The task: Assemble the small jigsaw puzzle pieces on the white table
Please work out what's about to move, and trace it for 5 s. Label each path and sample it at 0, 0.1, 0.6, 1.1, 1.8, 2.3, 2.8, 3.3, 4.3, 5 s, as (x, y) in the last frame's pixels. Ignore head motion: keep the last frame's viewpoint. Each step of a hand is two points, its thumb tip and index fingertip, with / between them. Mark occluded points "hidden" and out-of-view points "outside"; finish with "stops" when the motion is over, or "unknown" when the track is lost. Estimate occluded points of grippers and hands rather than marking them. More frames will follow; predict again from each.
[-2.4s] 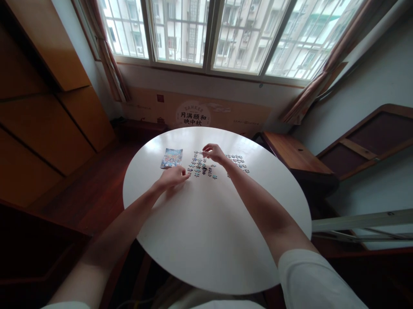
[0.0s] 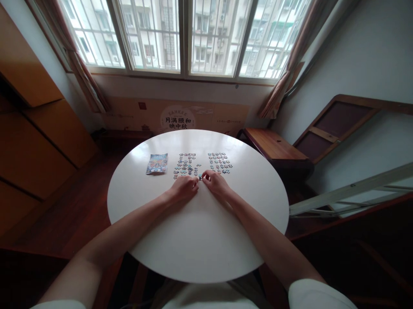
left hand: (196, 183)/(197, 183) (197, 184)/(198, 184) (198, 183)/(199, 181) (198, 183)/(199, 182) (196, 183)/(199, 179) (196, 182)/(197, 180) (178, 170)/(173, 177) (179, 173)/(173, 179) (187, 183)/(176, 186) (186, 183)/(176, 184)

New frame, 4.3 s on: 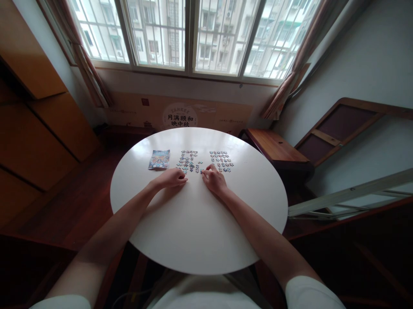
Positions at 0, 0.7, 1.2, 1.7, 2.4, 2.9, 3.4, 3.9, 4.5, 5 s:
left hand: (188, 180)/(177, 182) (187, 180)/(177, 181) (186, 180)/(177, 182) (186, 181)/(177, 182) (180, 179)/(170, 181) stops

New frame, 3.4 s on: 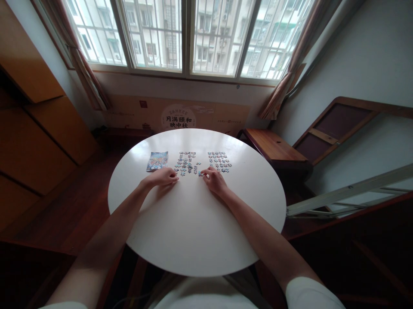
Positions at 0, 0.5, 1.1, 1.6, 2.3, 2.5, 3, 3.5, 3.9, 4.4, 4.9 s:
left hand: (178, 180)/(169, 182) (178, 180)/(169, 182) (178, 180)/(169, 181) (178, 180)/(169, 181) (178, 180)/(169, 181) (178, 180)/(169, 181) (178, 180)/(169, 181) (177, 171)/(172, 174) (181, 160)/(182, 160) (185, 161)/(185, 161) (184, 161)/(185, 159)

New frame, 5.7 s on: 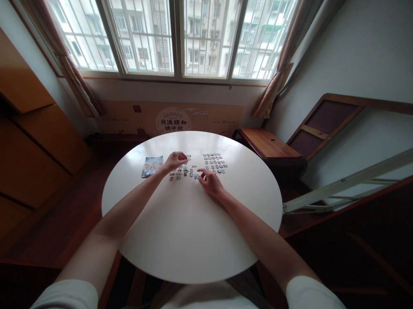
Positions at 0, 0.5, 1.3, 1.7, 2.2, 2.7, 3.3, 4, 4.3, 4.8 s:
small blue patterned jigsaw piece: (187, 160) (195, 176) stops
left hand: (188, 162)/(186, 161) (200, 177)/(195, 178) (194, 187)/(194, 184) (193, 193)/(197, 181) (193, 193)/(197, 185) (192, 193)/(195, 187) (193, 191)/(195, 186) stops
right hand: (200, 177)/(196, 171) (197, 177)/(196, 179) (198, 177)/(197, 179) (198, 177)/(197, 179) (200, 178)/(198, 177) (200, 179)/(198, 179) (200, 181)/(198, 181) (200, 179)/(197, 179) stops

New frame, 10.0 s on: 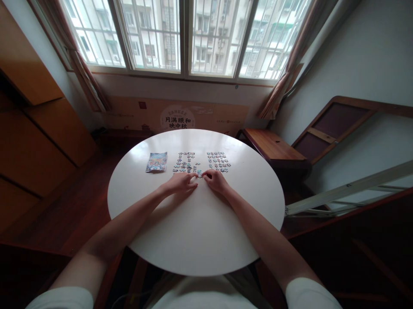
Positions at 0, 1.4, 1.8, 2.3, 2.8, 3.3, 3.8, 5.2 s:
left hand: (196, 185)/(197, 177) (197, 184)/(199, 178) (197, 184)/(199, 179) (196, 184)/(199, 179) (197, 184)/(199, 178) (196, 180)/(197, 174) (178, 157)/(176, 157) (182, 158)/(178, 157)

